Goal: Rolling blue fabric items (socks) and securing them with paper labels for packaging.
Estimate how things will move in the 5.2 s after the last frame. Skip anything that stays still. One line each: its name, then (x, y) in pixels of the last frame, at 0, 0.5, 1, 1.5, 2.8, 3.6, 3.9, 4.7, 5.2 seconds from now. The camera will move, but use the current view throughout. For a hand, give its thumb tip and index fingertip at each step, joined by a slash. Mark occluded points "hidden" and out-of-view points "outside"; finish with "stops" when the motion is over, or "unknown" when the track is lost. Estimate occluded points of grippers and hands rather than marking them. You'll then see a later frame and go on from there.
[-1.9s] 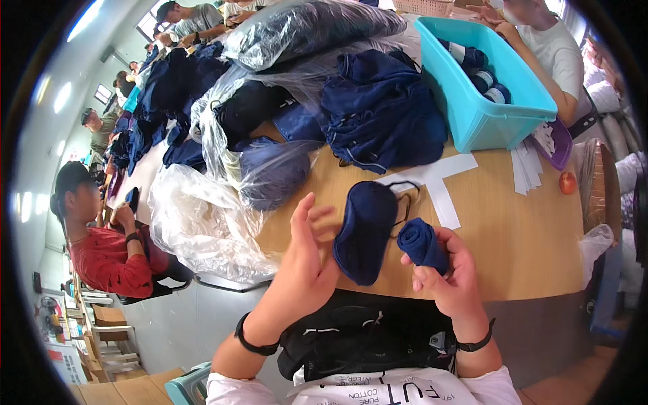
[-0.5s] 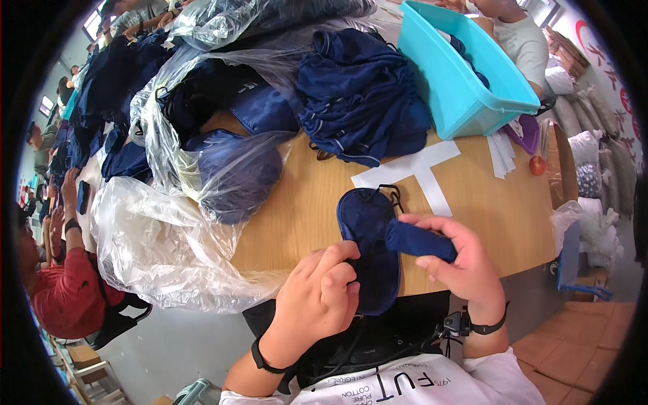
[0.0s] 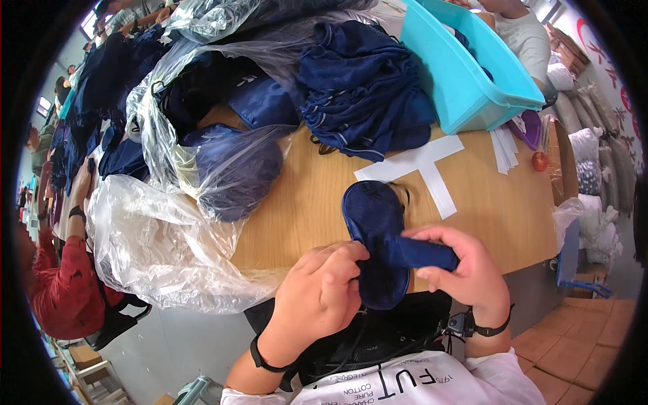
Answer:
rolled blue socks: (421, 254) (398, 291) (390, 283) (388, 284) (377, 279) (381, 279) hidden hidden hidden
navy satin eye mask: (377, 243) (377, 230) (375, 226) (376, 225) (372, 230) (370, 228) (370, 227) (367, 215) (368, 225)
left hand: (346, 279)/(354, 269) (354, 281)/(360, 265) (388, 300)/(365, 257) (381, 298)/(374, 263) (364, 293)/(379, 288) (372, 295)/(372, 283) (376, 279)/(372, 270) (376, 271)/(377, 249) (374, 272)/(372, 255)
right hand: (420, 272)/(415, 242) (402, 304)/(393, 276) (395, 293)/(385, 272) (391, 292)/(380, 270) (394, 287)/(395, 282) (392, 296)/(394, 282) (392, 278)/(394, 265) (385, 241)/(394, 240) (395, 274)/(392, 253)

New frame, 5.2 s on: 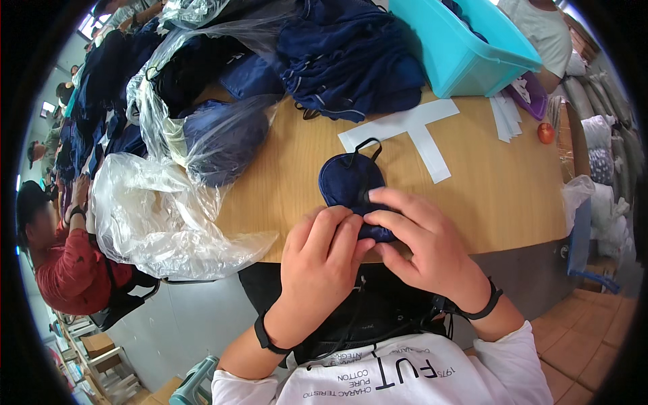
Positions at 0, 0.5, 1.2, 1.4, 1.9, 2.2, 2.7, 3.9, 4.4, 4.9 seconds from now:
navy satin eye mask: (354, 190) (354, 180) (362, 185) (370, 181) (364, 187) (360, 189) (366, 188) (371, 179) (372, 185) (382, 188)
left hand: (361, 239)/(357, 220) (356, 213)/(356, 202) (355, 198)/(356, 184) (356, 192)/(356, 181) (358, 202)/(357, 186) (359, 207)/(357, 186) (366, 211)/(359, 191) (380, 201)/(364, 175) (377, 198)/(360, 174) (383, 205)/(368, 177)
right hand: (382, 241)/(377, 218) (376, 203)/(378, 201) (394, 178)/(389, 165) (368, 144)/(365, 132) (368, 180)/(363, 177) (376, 181)/(369, 181) (386, 192)/(379, 183) (385, 179)/(379, 172) (382, 165)/(381, 160) (385, 175)/(385, 164)

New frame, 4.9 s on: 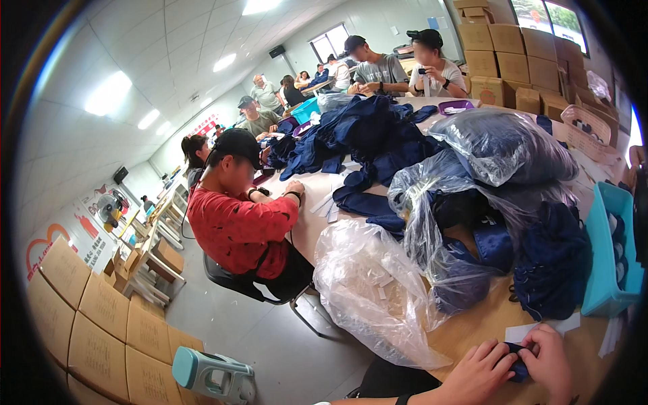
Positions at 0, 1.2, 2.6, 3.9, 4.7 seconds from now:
navy satin eye mask: (516, 362) (512, 367) (543, 363) hidden hidden
white paper label strip: (558, 330) (558, 330) (558, 330) (558, 330) (536, 380)
left hand: (509, 374)/(515, 352) (507, 367)/(506, 351) (544, 370)/(552, 358) unknown
right hand: (522, 355)/(527, 347) (520, 364)/(525, 359) (557, 381)/(564, 351) unknown

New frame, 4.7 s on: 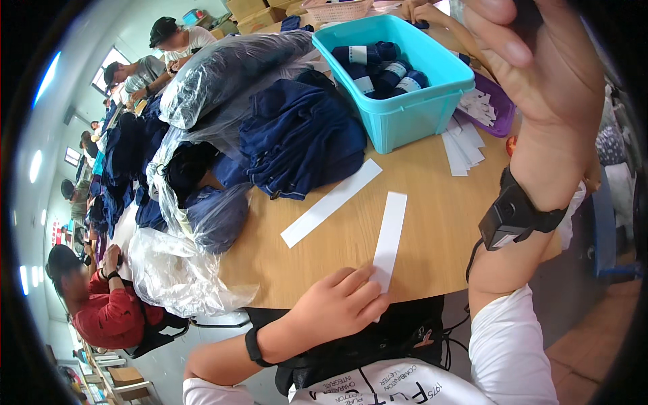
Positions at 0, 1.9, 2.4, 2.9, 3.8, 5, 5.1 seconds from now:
navy satin eye mask: hidden hidden hidden hidden (324, 17) outside outside
white paper label strip: (389, 243) hidden hidden hidden (308, 47) (364, 30) outside

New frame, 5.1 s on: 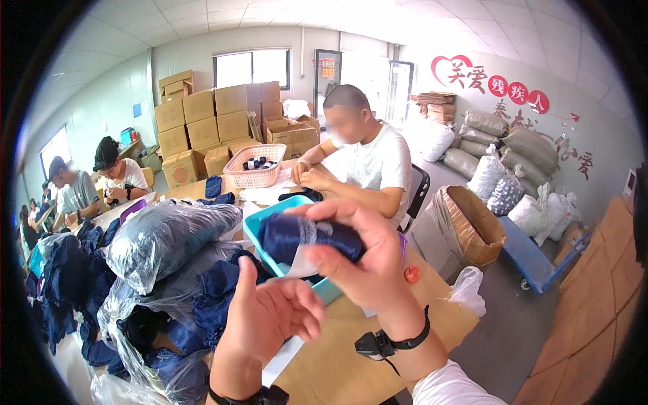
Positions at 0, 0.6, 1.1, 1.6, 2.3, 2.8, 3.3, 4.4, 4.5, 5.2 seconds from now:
navy satin eye mask: (309, 237) (268, 301) (268, 289) (278, 272) (302, 267) (285, 274) (280, 298) (278, 302) (279, 303) (289, 313)
white paper label strip: (306, 253) (244, 257) (261, 249) (304, 291) (299, 307) (289, 307) (277, 311) (279, 302) (279, 304) (283, 317)
left hand: (233, 256)/(313, 302) (240, 267)/(250, 275) (273, 308)/(263, 261) (279, 286)/(274, 265) (280, 282)/(277, 275) (284, 295)/(269, 273) (276, 314)/(268, 288) (278, 322)/(268, 290) (278, 324)/(265, 290) (286, 338)/(273, 304)
right hand: (307, 254)/(309, 216) (264, 316)/(258, 298) (275, 288)/(272, 276) (284, 292)/(290, 224) (284, 283)/(286, 251) (280, 289)/(285, 254) (283, 321)/(277, 273) (280, 339)/(287, 271) (279, 338)/(287, 270) (283, 352)/(280, 279)

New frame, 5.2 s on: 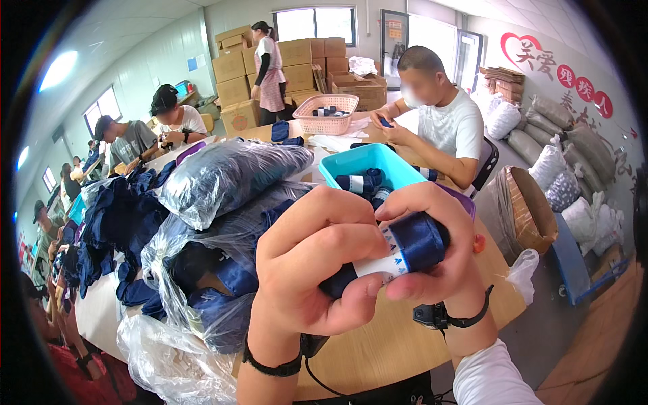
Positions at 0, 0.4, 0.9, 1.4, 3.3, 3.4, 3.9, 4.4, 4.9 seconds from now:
navy satin eye mask: (390, 253) (399, 253) (411, 249) (400, 256) hidden hidden (423, 163) (418, 159) (404, 156)
white paper label strip: (383, 257) (389, 259) (399, 253) (383, 266) hidden hidden (440, 168) (438, 168) hidden
left hand: (387, 280)/(375, 242) (396, 281)/(375, 251) (398, 278)/(386, 255) (356, 245)/(373, 240) (424, 232)/(416, 214) (359, 212)/(352, 195) (125, 215)/(128, 212) (160, 227)/(110, 191) (403, 231)/(377, 160)
right hand: (372, 299)/(382, 216) (378, 304)/(388, 225) (380, 300)/(393, 222) (367, 295)/(378, 233) (405, 99)/(339, 130) (449, 149)/(409, 157) (453, 158)/(437, 140) (446, 174)/(433, 155) (460, 165)/(437, 151)

